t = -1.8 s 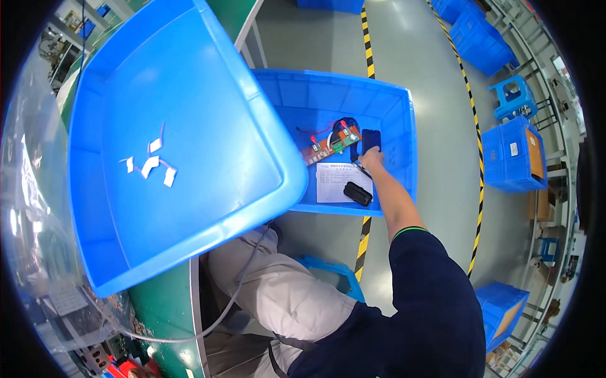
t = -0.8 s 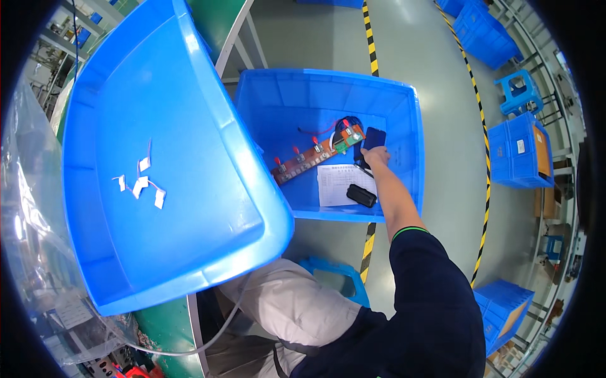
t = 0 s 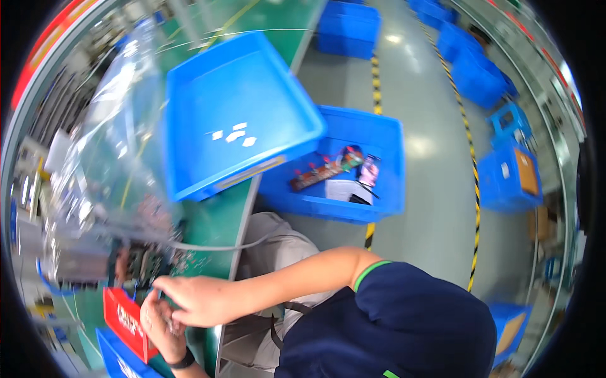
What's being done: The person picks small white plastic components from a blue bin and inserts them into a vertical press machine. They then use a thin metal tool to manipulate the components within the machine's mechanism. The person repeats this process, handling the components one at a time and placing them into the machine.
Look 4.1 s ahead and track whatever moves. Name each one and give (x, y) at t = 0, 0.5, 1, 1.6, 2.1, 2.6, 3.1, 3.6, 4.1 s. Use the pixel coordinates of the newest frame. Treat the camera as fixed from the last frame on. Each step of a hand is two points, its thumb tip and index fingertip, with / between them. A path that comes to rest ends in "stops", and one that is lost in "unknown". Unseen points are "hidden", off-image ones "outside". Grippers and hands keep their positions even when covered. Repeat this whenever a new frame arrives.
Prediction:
small white wire-leaded component: hidden hidden (169, 291) (176, 298) (172, 282) (159, 271) (158, 272) (165, 279) (174, 288)
left hand: (146, 304)/(155, 293) (151, 300)/(167, 280) (153, 299)/(170, 287) (166, 299)/(173, 300) (168, 299)/(175, 293) (169, 299)/(175, 293) (169, 298)/(176, 293) (168, 298)/(175, 293) (171, 297)/(177, 297)
right hand: (177, 314)/(162, 291) (170, 309)/(167, 303) (171, 293)/(173, 290) (177, 297)/(173, 290) (170, 278)/(177, 279) (158, 264)/(168, 269) (156, 264)/(166, 269) (162, 273)/(170, 274) (175, 283)/(176, 284)

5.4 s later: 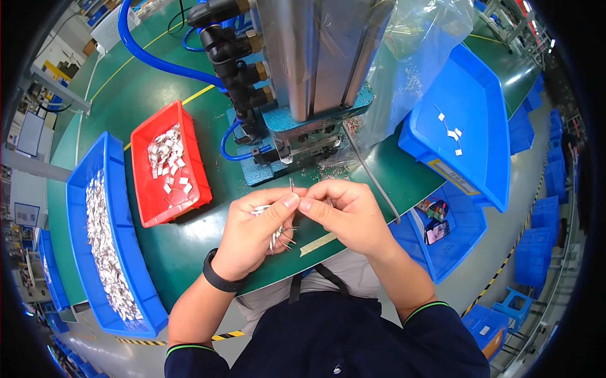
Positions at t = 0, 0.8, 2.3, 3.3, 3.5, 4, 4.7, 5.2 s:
small white wire-leaded component: (297, 201) (319, 158) hidden hidden hidden hidden hidden hidden
small white wire-leaded component: hidden hidden hidden (307, 200) (311, 216) (318, 164) (317, 163) (300, 204)
left hand: (290, 199)/(302, 195) (292, 199)/(303, 198) (288, 202)/(295, 173) (297, 207)/(299, 211) (294, 205)/(297, 207) unknown
right hand: (304, 207)/(304, 206) (327, 154)/(331, 167) (287, 208)/(286, 201) (314, 198)/(315, 203) (315, 212)/(314, 216) (325, 164)/(323, 170) (325, 163)/(324, 168) (304, 201)/(304, 207)

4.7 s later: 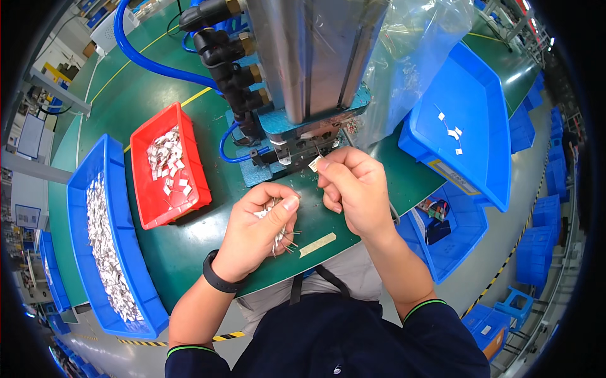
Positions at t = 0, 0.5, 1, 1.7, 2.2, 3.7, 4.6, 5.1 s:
bunch of white wire-leaded components: (274, 221) (271, 223) (271, 221) (277, 228) (280, 233) (271, 224) (271, 221) (277, 236)
small white wire-leaded component: (316, 163) (299, 206) hidden hidden hidden hidden hidden hidden
small white wire-leaded component: hidden hidden hidden (306, 211) (310, 214) (310, 165) hidden hidden
left hand: (291, 200)/(295, 197) (288, 199)/(292, 193) (283, 193)/(286, 190) (298, 205)/(308, 204) (302, 214)/(312, 212) (290, 200)/(293, 204) (276, 188)/(282, 195) (298, 210)/(309, 212)
right hand: (324, 164)/(323, 169) (303, 202)/(303, 208) (299, 223)/(299, 221) (316, 189)/(311, 192) (312, 190)/(302, 190) (319, 159)/(317, 166) (291, 226)/(294, 222) (315, 191)/(314, 195)

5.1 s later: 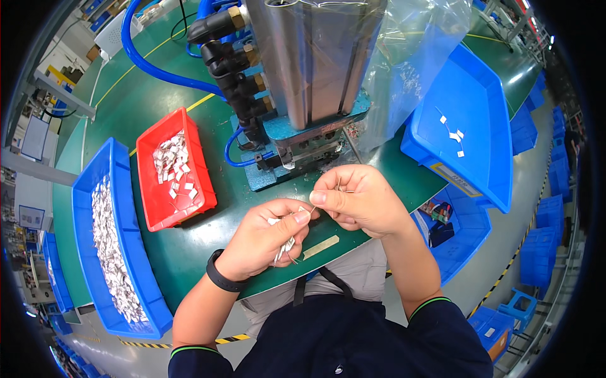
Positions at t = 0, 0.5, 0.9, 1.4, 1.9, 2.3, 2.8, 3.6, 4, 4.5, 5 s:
bunch of white wire-leaded components: (281, 238) (276, 228) (275, 227) (276, 227) (275, 225) (277, 227) (282, 226) (274, 225) stops
small white wire-leaded component: (308, 215) (303, 203) (311, 171) (309, 168) (314, 193) hidden hidden hidden hidden hidden hidden
small white wire-leaded component: hidden hidden hidden hidden hidden hidden (296, 202) (303, 195) (320, 168) (319, 165) (304, 207)
left hand: (302, 213)/(313, 215) (295, 208)/(300, 213) (296, 206)/(299, 212) (296, 206)/(300, 210) (303, 214)/(302, 190) (309, 226)/(295, 173) (308, 225)/(301, 184) (293, 204)/(300, 203) stops
right hand: (318, 195)/(318, 198) (313, 203)/(308, 204) (321, 165)/(319, 174) (320, 164)/(319, 170) (320, 182)/(318, 181) (300, 207)/(293, 203) (308, 196)/(307, 202) (314, 194)/(312, 202) (328, 166)/(330, 177) (328, 162)/(329, 172) (309, 207)/(313, 212)

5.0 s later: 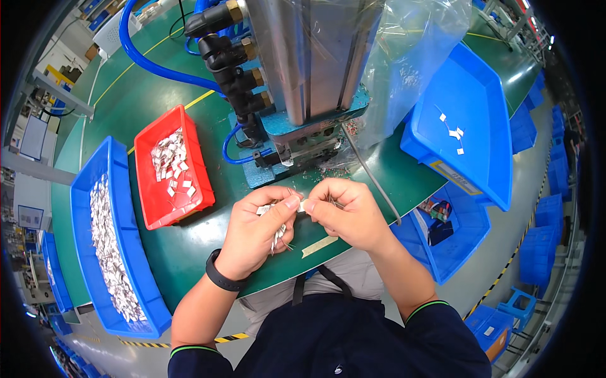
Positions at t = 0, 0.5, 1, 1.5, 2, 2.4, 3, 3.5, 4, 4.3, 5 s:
bunch of white wire-leaded components: (274, 223) (278, 223) (284, 228) (277, 224) (271, 220) (271, 220) (270, 220) (270, 220) (270, 220) (262, 218) (256, 215)
small white wire-leaded component: hidden hidden (290, 198) (291, 201) (299, 194) (299, 203) (305, 166) (306, 165) (299, 197) hidden hidden
small white wire-leaded component: hidden hidden hidden hidden (297, 221) (293, 223) (293, 223) (293, 223) (293, 223) (293, 223) (286, 228)
left hand: (292, 200)/(298, 197) (272, 187)/(292, 183) (294, 203)/(296, 185) (302, 206)/(302, 194) (288, 196)/(289, 199) (287, 196)/(290, 203) (287, 195)/(289, 205) (288, 195)/(291, 203) (289, 200)/(289, 202) (276, 190)/(279, 194) (263, 181)/(271, 186)
right hand: (308, 205)/(312, 210) (303, 205)/(298, 201) (295, 214)/(296, 216) (305, 201)/(303, 203) (301, 201)/(302, 208) (309, 197)/(306, 207) (315, 161)/(316, 176) (316, 162)/(314, 174) (304, 196)/(304, 197) (317, 187)/(320, 192) (294, 229)/(304, 221)

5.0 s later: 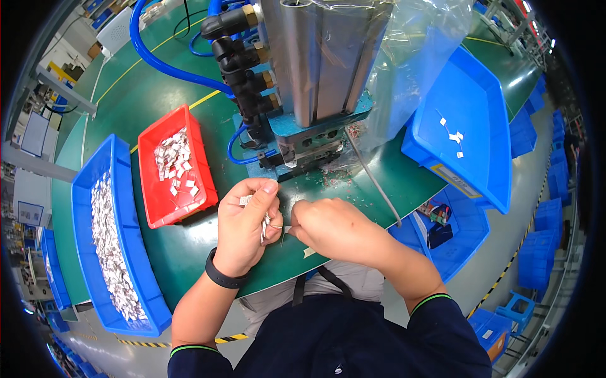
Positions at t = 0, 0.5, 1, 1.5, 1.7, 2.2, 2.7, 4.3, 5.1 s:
small white wire-leaded component: (288, 229) (302, 188) (294, 212) (316, 168) (315, 168) (315, 168) (293, 211) hidden hidden
small white wire-leaded component: hidden hidden hidden hidden hidden hidden hidden (294, 200) (322, 182)
left hand: (267, 182)/(274, 187) (286, 195)/(292, 188) (285, 195)/(290, 200) (282, 191)/(291, 197) (281, 192)/(291, 198) (282, 191)/(292, 197) (285, 197)/(291, 195) stops
right hand: (296, 229)/(306, 222) (309, 190)/(308, 197) (300, 205)/(299, 217) (325, 164)/(324, 177) (323, 163)/(325, 177) (324, 164)/(324, 175) (301, 206)/(300, 214) (304, 199)/(301, 202) (331, 180)/(333, 189)

